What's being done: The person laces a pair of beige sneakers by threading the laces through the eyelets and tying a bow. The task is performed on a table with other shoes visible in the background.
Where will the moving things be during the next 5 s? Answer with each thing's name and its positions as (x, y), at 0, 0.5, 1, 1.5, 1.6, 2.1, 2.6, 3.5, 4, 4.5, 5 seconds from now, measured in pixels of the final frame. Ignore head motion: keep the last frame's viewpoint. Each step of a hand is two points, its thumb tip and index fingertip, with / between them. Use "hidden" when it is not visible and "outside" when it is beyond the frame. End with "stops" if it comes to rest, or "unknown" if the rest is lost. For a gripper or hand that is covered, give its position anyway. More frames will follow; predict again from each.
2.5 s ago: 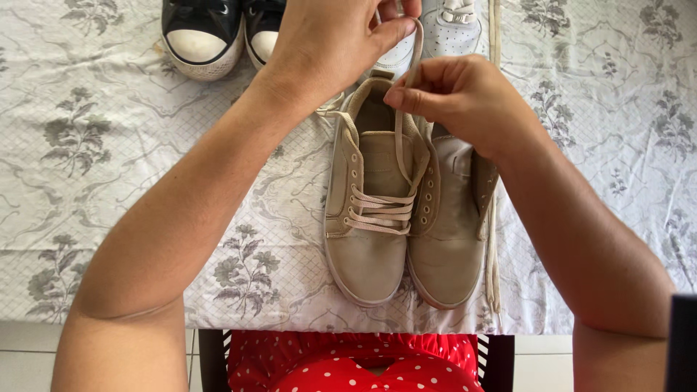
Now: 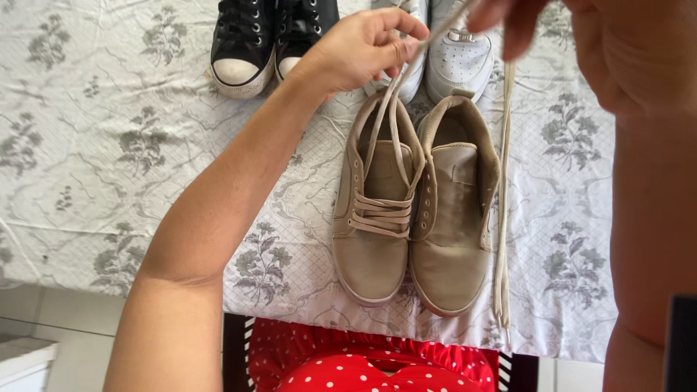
beige shoelace: (392, 191) (389, 195) (413, 198) (368, 206) (367, 202) (369, 200) (374, 202) (402, 207) (400, 194) (400, 200) (405, 198)
left hand: (419, 54)/(423, 43) (396, 142)/(414, 128) (401, 162)/(414, 154) (403, 165)/(409, 154) (401, 166)/(407, 155) (397, 168)/(402, 156) (376, 182)/(387, 158) (380, 184)/(387, 169) (376, 179)/(383, 167) (395, 182)/(387, 164) (405, 168)/(408, 167)
right hand: outside (584, 295)/(570, 282) (456, 235)/(448, 219) (385, 190)/(373, 177) (383, 189)/(371, 176) (386, 182)/(377, 178) (392, 180)/(389, 176) (395, 182)/(396, 172) (446, 126)/(445, 127) (574, 72)/(569, 85) (481, 95)/(470, 101)

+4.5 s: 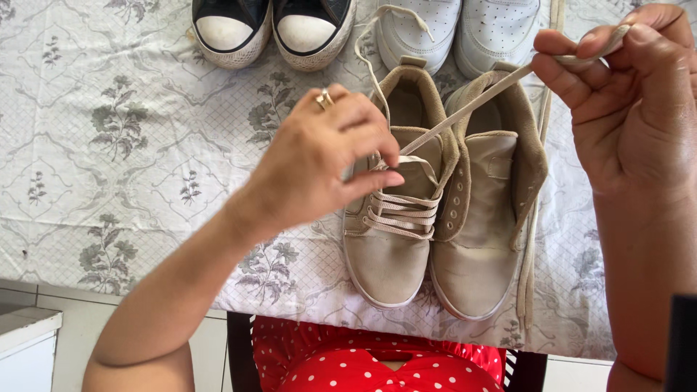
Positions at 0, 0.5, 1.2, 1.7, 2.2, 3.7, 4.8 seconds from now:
left hand: (399, 183)/(389, 162) (410, 166)/(415, 164) (373, 167)/(369, 149) (366, 178)/(369, 169) (368, 179)/(382, 160) (370, 40)/(395, 61) (428, 170)/(416, 142)
right hand: (638, 43)/(628, 62) (517, 77)/(502, 86) (402, 165)/(400, 148) (404, 168)/(402, 155) (414, 166)/(411, 155) (399, 117)/(411, 108) (529, 168)/(542, 156)

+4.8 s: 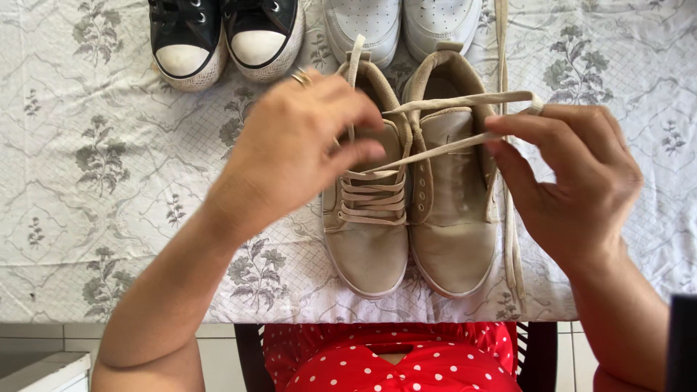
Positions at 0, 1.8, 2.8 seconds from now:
beige shoelace: (376, 180) hidden (377, 196)
left hand: (385, 157)/(367, 131) (398, 161)/(391, 157) (400, 161)/(394, 154)

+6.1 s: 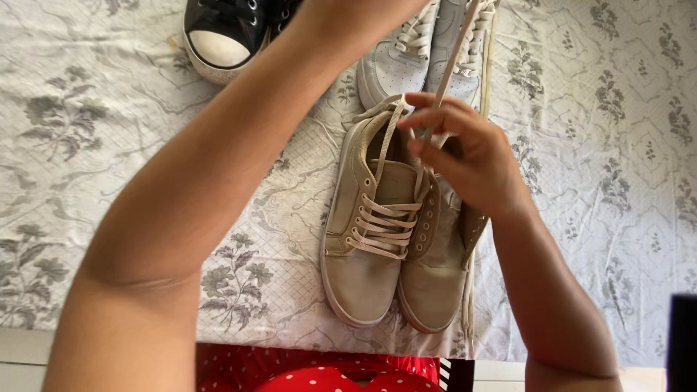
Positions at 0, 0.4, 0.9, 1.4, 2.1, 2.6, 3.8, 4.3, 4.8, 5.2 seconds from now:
beige shoelace: (388, 212) (383, 204) (385, 204) (389, 198) (388, 201) (400, 199) (369, 203) (369, 199) (379, 212) (392, 201)
left hand: (417, 25)/(388, 18) (422, 55)/(390, 39) (412, 85)/(410, 73) outside/(435, 1) (473, 64)/(463, 45) (377, 166)/(407, 155) (390, 171)/(394, 156) (390, 169)/(388, 163) (386, 181)/(386, 162) (377, 184)/(381, 172)
right hand: (418, 140)/(409, 126) (423, 64)/(412, 58) (427, 41)/(421, 30) outside (608, 119)/(614, 73) (465, 277)/(471, 272) (390, 191)/(384, 177) (391, 188)/(389, 177) (397, 187)/(410, 179) (410, 184)/(409, 163)

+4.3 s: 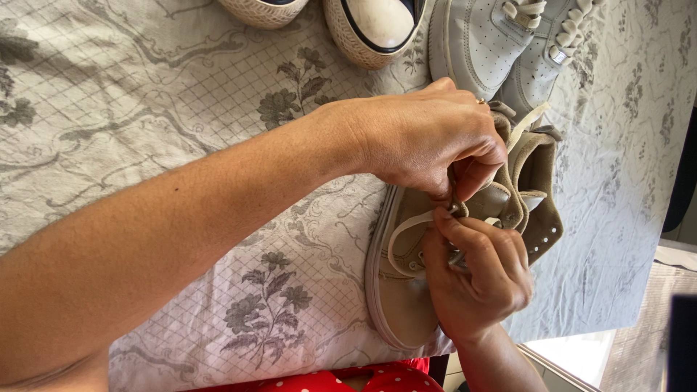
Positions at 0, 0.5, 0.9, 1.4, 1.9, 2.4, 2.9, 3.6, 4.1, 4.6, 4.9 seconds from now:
beige shoelace: (412, 231) (421, 247) (446, 244) (457, 257) (472, 253) (482, 247) (483, 252) (490, 256) (467, 251) (467, 247) (446, 238)
left hand: (452, 205)/(458, 203) (446, 221)/(450, 197) (430, 219)/(439, 207) (432, 223)/(447, 212) (456, 260)/(458, 233) (442, 252)/(443, 238) (457, 234)/(458, 220) (515, 178)/(508, 173) (535, 122)/(512, 122) (541, 64)/(506, 76) (492, 44)/(462, 56)
right hand: (438, 219)/(449, 214) (443, 217)/(468, 217) (468, 223)/(477, 202) (455, 225)/(461, 211) (536, 187)/(530, 180) (568, 161)/(569, 169) (614, 169)/(614, 181) (553, 136)/(549, 123) (488, 209)/(482, 185) (492, 232)/(487, 215) (501, 240)/(497, 224)

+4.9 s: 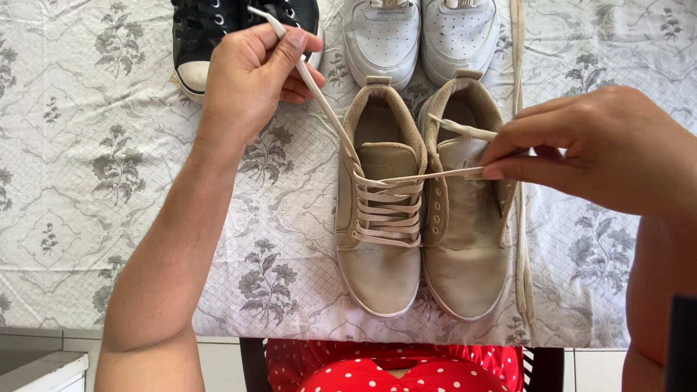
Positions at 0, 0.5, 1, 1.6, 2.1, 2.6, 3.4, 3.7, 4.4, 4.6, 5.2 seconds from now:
beige shoelace: (388, 193) (382, 193) (385, 209) (409, 210) (395, 209) (399, 221) (410, 96) (379, 101) (344, 180) (327, 163) (406, 187)
left hand: (301, 30)/(317, 45) (349, 70)/(336, 44) (424, 171)/(403, 166) (420, 176)/(413, 166) (414, 175)/(406, 167) (412, 186)/(404, 157) (443, 192)/(440, 146) (434, 185)/(428, 145) (369, 110)/(360, 109) (333, 68)/(324, 64) (344, 43)/(334, 33)
right hand: (486, 180)/(484, 165) (610, 187)/(607, 173) (666, 189)/(652, 177) (442, 180)/(447, 168) (437, 177)/(443, 173) (447, 183)/(443, 170) (497, 169)/(491, 165) (477, 162)/(513, 132) (445, 175)/(438, 149) (440, 169)/(424, 147) (429, 99)/(432, 85)

